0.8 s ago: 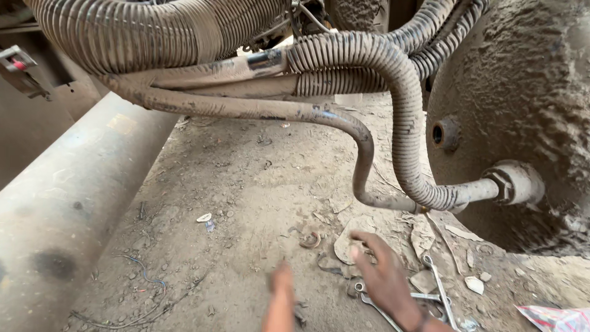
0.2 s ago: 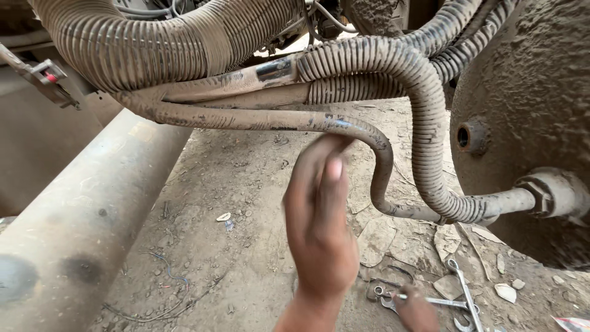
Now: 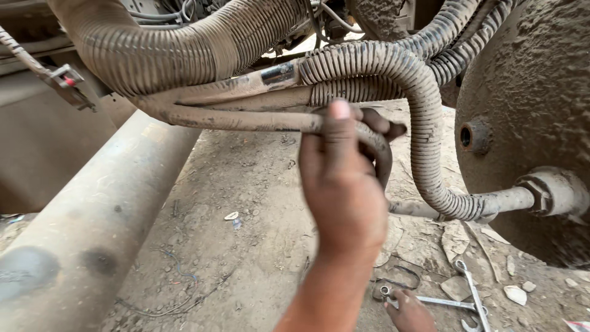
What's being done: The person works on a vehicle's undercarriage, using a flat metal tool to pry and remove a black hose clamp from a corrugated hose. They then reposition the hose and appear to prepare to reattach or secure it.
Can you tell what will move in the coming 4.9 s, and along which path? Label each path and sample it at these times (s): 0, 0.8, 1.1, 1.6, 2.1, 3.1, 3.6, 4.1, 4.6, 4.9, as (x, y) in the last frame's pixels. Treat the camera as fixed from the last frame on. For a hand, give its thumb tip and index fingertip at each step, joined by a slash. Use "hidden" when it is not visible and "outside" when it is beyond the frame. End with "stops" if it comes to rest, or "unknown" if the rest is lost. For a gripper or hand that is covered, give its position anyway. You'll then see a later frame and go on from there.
flat metal blade tool: hidden hidden hidden outside outside outside outside outside (326, 291) (353, 271)
thin bent hose with brass fitting: (355, 129) (338, 128) (348, 127) (336, 148) (328, 136) (310, 156) (370, 144) (359, 159) (339, 145) (340, 140)
left hand: (336, 125)/(361, 139) (381, 173)/(358, 154) (340, 126)/(342, 114) (355, 168)/(340, 137) (375, 152)/(333, 126) (341, 180)/(315, 145) (329, 185)/(320, 167) (342, 148)/(343, 138) (316, 139)/(324, 124) (310, 138)/(318, 122)
right hand: (375, 296)/(386, 284) (380, 301)/(390, 292) (383, 302)/(393, 294) (409, 290)/(416, 282) (447, 283)/(444, 265) (464, 328)/(460, 317) outside outside (327, 307)/(330, 301) (349, 283)/(334, 277)

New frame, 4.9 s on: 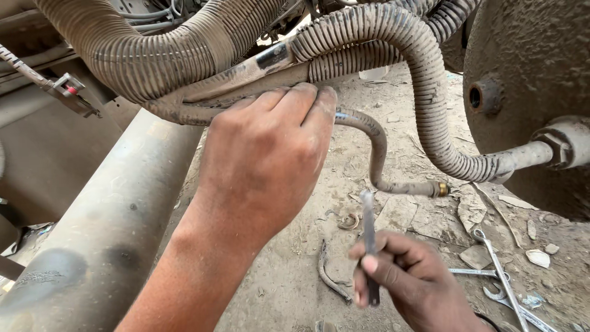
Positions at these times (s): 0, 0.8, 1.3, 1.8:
flat metal blade tool: (370, 245) (361, 131) (353, 129) (351, 127)
left hand: (313, 113)/(320, 97) (322, 114)/(321, 96) (324, 115)/(321, 89) (332, 134)/(312, 109)
right hand: (366, 257)/(351, 253) (354, 153)/(360, 143) (348, 151)/(350, 140) (346, 149)/(348, 141)

